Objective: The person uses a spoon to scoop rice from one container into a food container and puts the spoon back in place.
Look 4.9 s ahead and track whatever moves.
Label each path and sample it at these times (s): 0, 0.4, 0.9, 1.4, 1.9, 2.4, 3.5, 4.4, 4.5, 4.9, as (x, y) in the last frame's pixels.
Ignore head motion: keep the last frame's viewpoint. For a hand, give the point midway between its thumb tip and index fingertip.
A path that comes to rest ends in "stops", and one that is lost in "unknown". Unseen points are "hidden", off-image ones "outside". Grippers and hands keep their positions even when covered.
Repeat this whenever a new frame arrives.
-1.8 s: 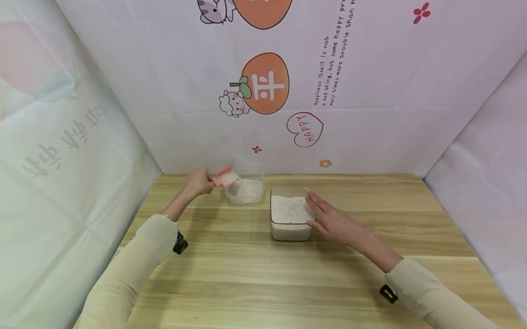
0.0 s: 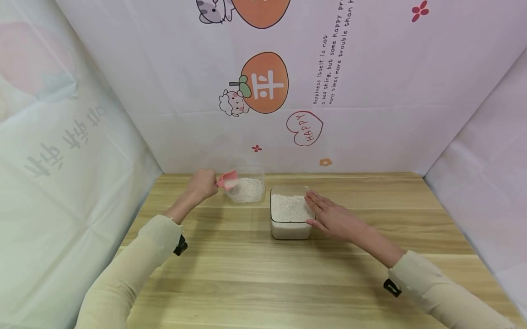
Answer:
pink plastic scoop: (226, 180) (230, 182) (232, 182) (233, 181) (234, 179) (243, 178) (281, 192) (284, 205) stops
left hand: (217, 188) (219, 187) (222, 188) (220, 187) (221, 187) (233, 187) (269, 193) (285, 205) stops

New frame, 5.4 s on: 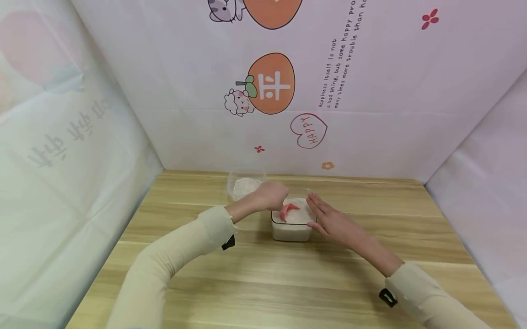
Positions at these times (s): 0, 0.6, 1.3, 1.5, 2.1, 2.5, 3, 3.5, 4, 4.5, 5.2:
pink plastic scoop: (287, 210) (287, 208) (284, 207) (281, 200) (269, 191) (258, 187) (242, 182) (234, 181) stops
left hand: (283, 204) (274, 207) (269, 207) (266, 204) (254, 198) (244, 194) (231, 190) (226, 190) stops

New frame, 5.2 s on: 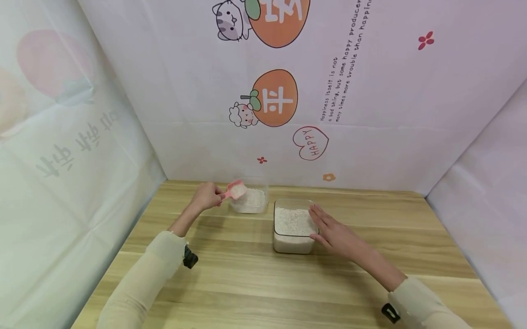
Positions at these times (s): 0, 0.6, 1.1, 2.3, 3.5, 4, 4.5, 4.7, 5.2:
pink plastic scoop: (234, 191) (235, 190) (235, 190) (235, 189) (236, 188) (250, 190) (276, 195) (282, 199) (292, 206)
left hand: (228, 200) (227, 200) (226, 200) (226, 198) (225, 194) (240, 193) (260, 196) (266, 199) (277, 207)

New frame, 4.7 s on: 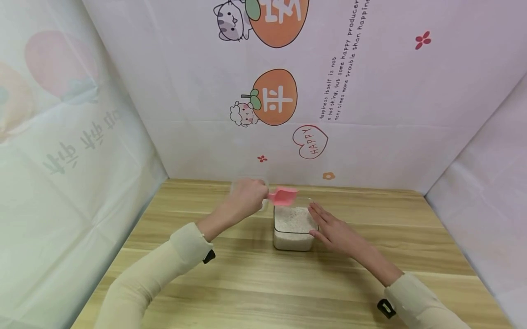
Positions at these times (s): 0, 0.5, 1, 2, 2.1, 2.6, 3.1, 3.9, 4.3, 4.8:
pink plastic scoop: (282, 196) (291, 203) (296, 208) (289, 220) (289, 220) (292, 223) (289, 220) (288, 218) (286, 214) (282, 211)
left hand: (266, 197) (277, 204) (286, 207) (284, 211) (284, 212) (287, 216) (280, 217) (273, 217) (272, 216) (267, 215)

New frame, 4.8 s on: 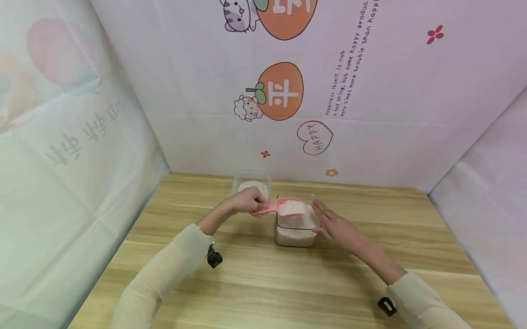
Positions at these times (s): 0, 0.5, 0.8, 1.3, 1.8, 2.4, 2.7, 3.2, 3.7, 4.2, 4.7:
pink plastic scoop: (286, 207) (276, 199) (267, 193) (251, 188) (244, 187) (244, 184) (246, 184) stops
left hand: (271, 212) (259, 205) (250, 201) (237, 197) (233, 196) (234, 192) (237, 191) (238, 189) (238, 187) stops

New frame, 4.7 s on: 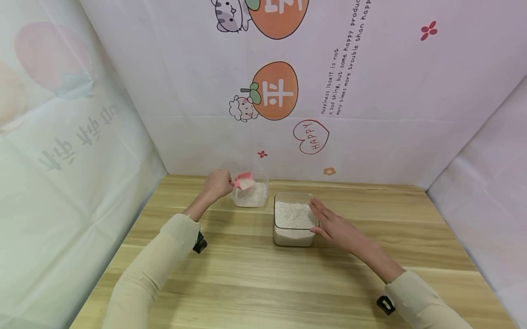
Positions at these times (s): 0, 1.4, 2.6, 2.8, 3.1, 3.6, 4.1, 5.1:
pink plastic scoop: (243, 181) (243, 185) (252, 184) (257, 186) (263, 186) (274, 191) (284, 196) (298, 213)
left hand: (233, 186) (233, 185) (240, 190) (245, 190) (251, 188) (260, 193) (268, 194) (295, 207)

